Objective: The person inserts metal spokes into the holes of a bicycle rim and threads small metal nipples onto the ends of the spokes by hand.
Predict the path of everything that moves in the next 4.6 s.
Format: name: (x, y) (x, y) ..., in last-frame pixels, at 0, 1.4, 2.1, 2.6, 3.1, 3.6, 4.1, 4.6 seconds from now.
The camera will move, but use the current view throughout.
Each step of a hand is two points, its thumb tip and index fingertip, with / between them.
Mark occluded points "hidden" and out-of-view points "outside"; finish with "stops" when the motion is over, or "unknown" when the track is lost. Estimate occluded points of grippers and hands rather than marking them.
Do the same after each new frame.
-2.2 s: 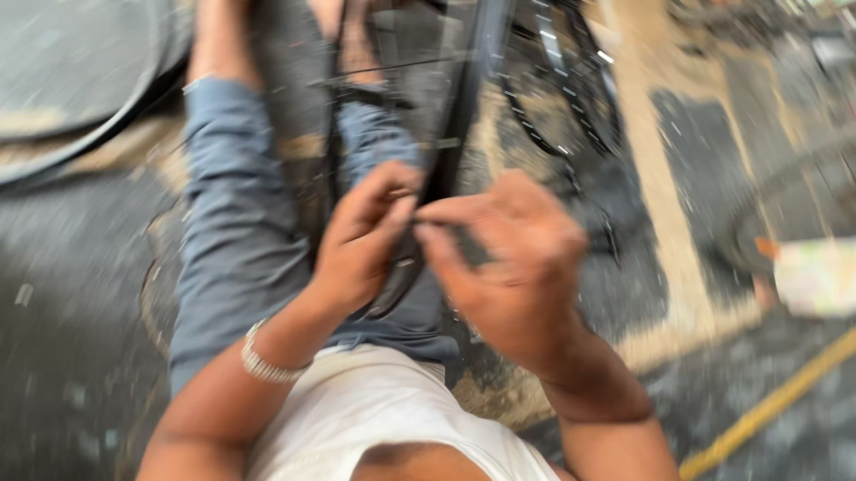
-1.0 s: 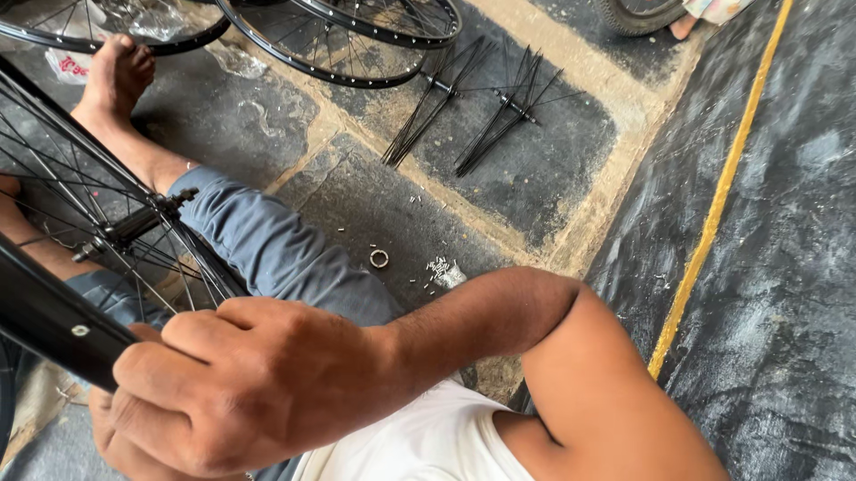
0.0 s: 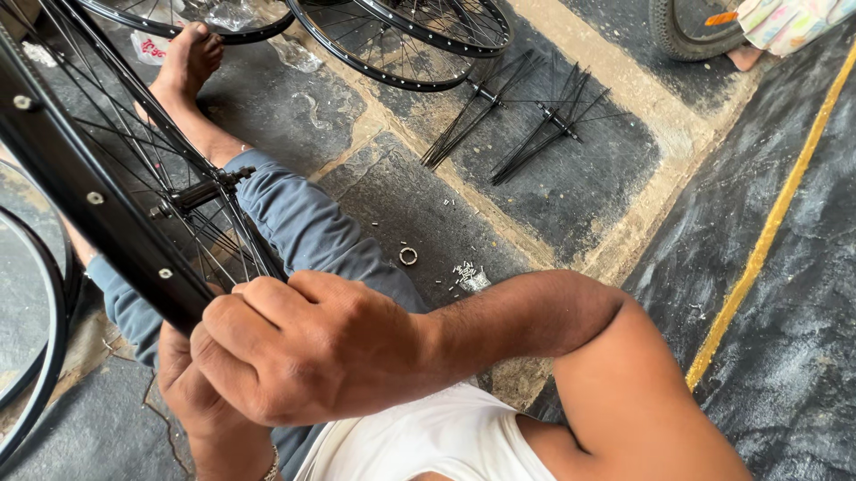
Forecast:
black spoked bicycle wheel: (190, 196) (196, 189) (193, 192) (197, 194) (208, 195) (205, 193) (165, 212) (122, 224)
left hand: (223, 330)/(226, 317) (220, 316)/(225, 293) (209, 329)/(204, 292) (220, 327)/(185, 277) (244, 324)/(207, 312) (277, 339)/(278, 325) (217, 292)/(230, 258) (208, 294)/(242, 287)
right hand: (226, 337)/(227, 316) (234, 320)/(246, 308) (223, 332)/(227, 322) (216, 329)/(237, 324) (214, 324)/(243, 312) (203, 287)/(232, 281) (235, 191)/(211, 182) (379, 296)/(366, 296)

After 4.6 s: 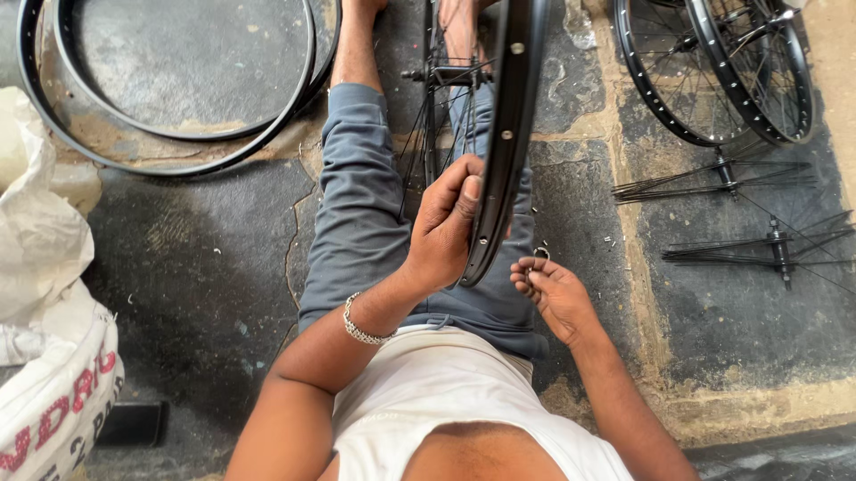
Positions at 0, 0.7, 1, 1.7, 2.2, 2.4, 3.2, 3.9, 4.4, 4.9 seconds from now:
black spoked bicycle wheel: (465, 77) (460, 80) (449, 79) (442, 78) (435, 80) (436, 79) (514, 70) (504, 103) (502, 114) (503, 119)
small silver spoke nipple: (527, 273) (563, 244) (520, 237) (482, 219) (486, 219) (481, 218) hidden hidden hidden hidden
left hand: (474, 181)/(493, 194) (480, 184)/(493, 199) (472, 178)/(488, 191) (483, 181)/(501, 188) (478, 183)/(496, 190) (479, 182)/(497, 189) (456, 197)/(474, 177) (400, 232)/(429, 215) (404, 239)/(425, 215) (407, 231)/(426, 207)
right hand: (531, 273)/(521, 264) (567, 244)/(565, 238) (525, 243)/(533, 233) (481, 224)/(495, 215) (483, 231)/(501, 221) (479, 230)/(495, 220) (479, 217)/(493, 208) (471, 267)/(490, 265) (462, 274)/(480, 269) (456, 277)/(474, 261)

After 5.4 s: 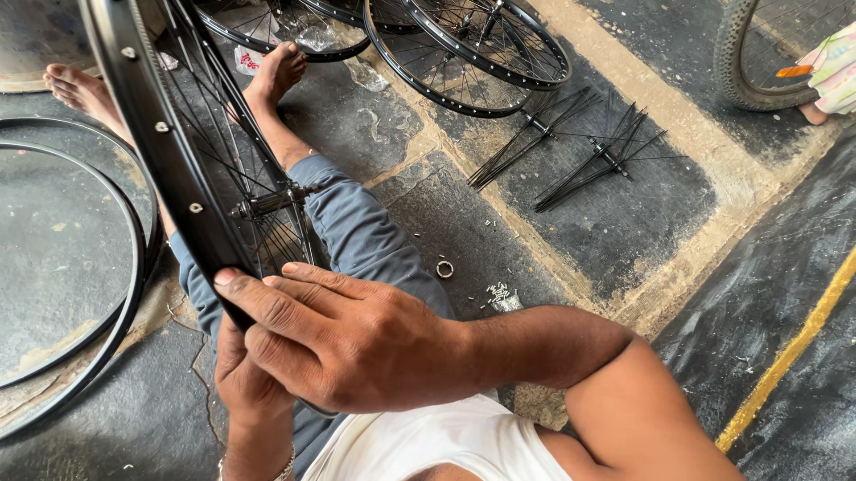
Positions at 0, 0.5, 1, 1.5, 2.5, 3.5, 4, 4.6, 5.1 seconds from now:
black spoked bicycle wheel: (263, 204) (263, 205) (266, 206) (272, 200) (234, 181) (244, 166) (250, 162) (256, 165) (258, 168)
left hand: (264, 331)/(259, 286) (256, 320)/(274, 305) (267, 333)/(255, 286) (268, 317)/(265, 282) (322, 144)/(354, 127) (300, 214)/(331, 229) (233, 205)/(230, 192) (231, 204)/(229, 190) (238, 204)/(231, 183)
right hand: (258, 349)/(263, 322) (261, 345)/(268, 321) (269, 345)/(268, 318) (277, 328)/(280, 302) (375, 301)/(368, 243) (352, 253)/(343, 244) (351, 265)/(342, 258) (349, 261)/(342, 255) (343, 264)/(336, 258)

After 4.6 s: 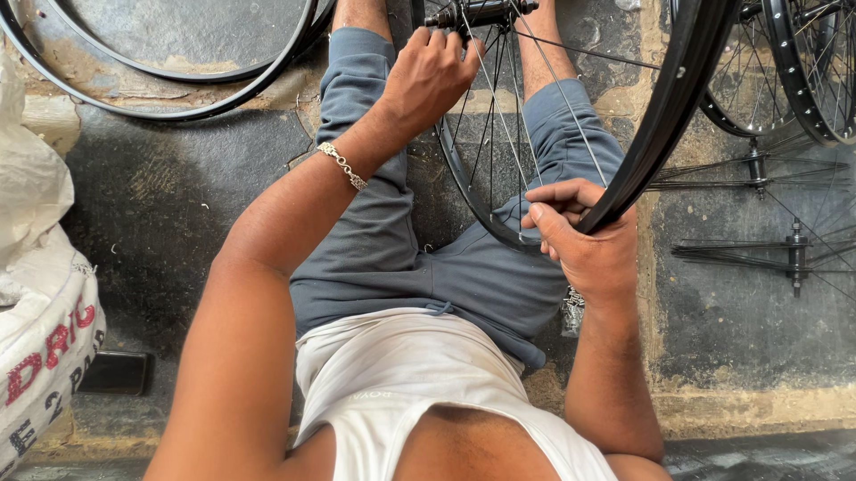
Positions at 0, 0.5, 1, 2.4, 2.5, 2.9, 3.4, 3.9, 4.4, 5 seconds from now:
black spoked bicycle wheel: (522, 33) (517, 38) (529, 32) (550, 80) (559, 67) (510, 58) (489, 85) (503, 89) (502, 122) (453, 103)
small silver spoke nipple: hidden hidden hidden hidden hidden hidden hidden (568, 201) (568, 249) (612, 234)
left hand: (455, 55)/(464, 39) (457, 57)/(467, 31) (483, 161)/(466, 146) (406, 222)/(435, 207) (417, 219)/(442, 212) (387, 250)/(420, 253) (341, 257)/(405, 247) (476, 217)/(497, 210) (496, 247)/(514, 251) (525, 235)/(545, 237)
right hand: (538, 208)/(534, 197) (530, 207)/(527, 195) (539, 200)/(536, 190) (652, 237)/(653, 229) (645, 242)/(642, 241) (600, 249)/(606, 248) (558, 243)/(550, 243) (578, 214)/(572, 199) (586, 257)/(575, 236) (616, 236)/(618, 226)

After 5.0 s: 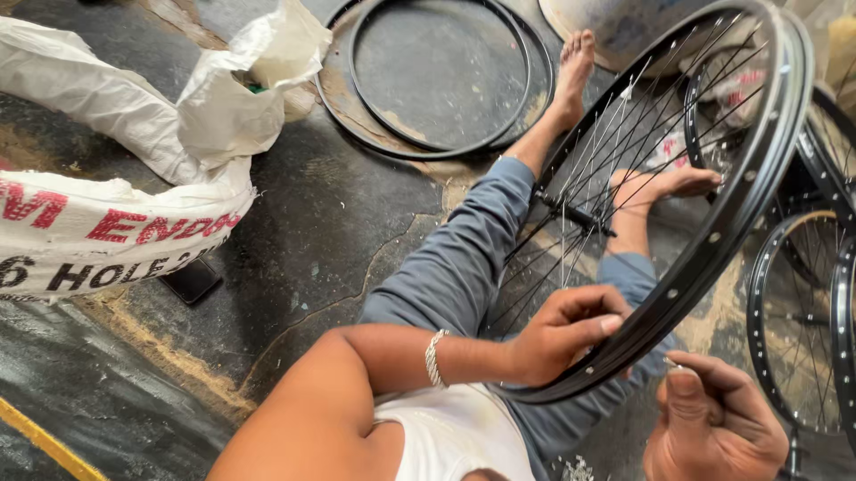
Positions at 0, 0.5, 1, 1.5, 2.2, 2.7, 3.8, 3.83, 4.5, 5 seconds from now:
black spoked bicycle wheel: (609, 220) (624, 217) (634, 221) (628, 218) (625, 223) (621, 217) (622, 205) (621, 205) (630, 204) (642, 210)
small silver spoke nipple: (673, 363) (633, 358) (627, 348) (616, 323) hidden hidden hidden hidden hidden hidden
left hand: (610, 326)/(621, 339) (603, 317)/(613, 314) (600, 289)/(607, 303) (602, 299)/(606, 304) (615, 306)/(624, 307) (615, 306)/(628, 309) (635, 296)/(645, 325) (636, 295)/(643, 325) (638, 296)/(654, 320) (637, 296)/(651, 314)
right hand: (677, 363)/(677, 363) (639, 362)/(655, 366) (623, 352)/(645, 354) (611, 330)/(637, 331) (633, 325)/(651, 323) (631, 328)/(652, 326) (643, 332)/(655, 324) (642, 333)/(656, 326) (644, 336)/(666, 334) (647, 336)/(668, 330)

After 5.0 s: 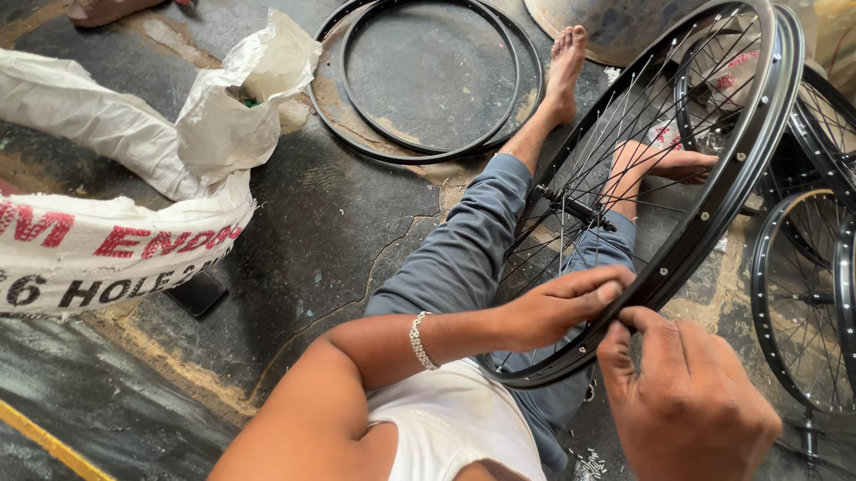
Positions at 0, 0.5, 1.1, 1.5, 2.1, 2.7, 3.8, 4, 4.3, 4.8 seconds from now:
black spoked bicycle wheel: (609, 207) (595, 195) (576, 195) (583, 186) (629, 205) (636, 213) (628, 205) (626, 204) stops
left hand: (609, 289)/(624, 307) (595, 261)/(610, 286) (566, 234)/(584, 253) (646, 197)/(662, 208) (627, 300)/(651, 281) (640, 288)/(631, 303) (627, 287)/(634, 302) (627, 287)/(638, 300) (627, 287)/(639, 302) (629, 296)/(639, 308)
right hand: (619, 326)/(638, 319) (602, 371)/(585, 385) (605, 394)/(606, 388) (616, 341)/(596, 348) (688, 343)/(665, 338) (670, 339)/(669, 343) (654, 325)/(671, 323) (649, 313)/(668, 313) (637, 303)/(653, 302) (638, 304)/(653, 302)

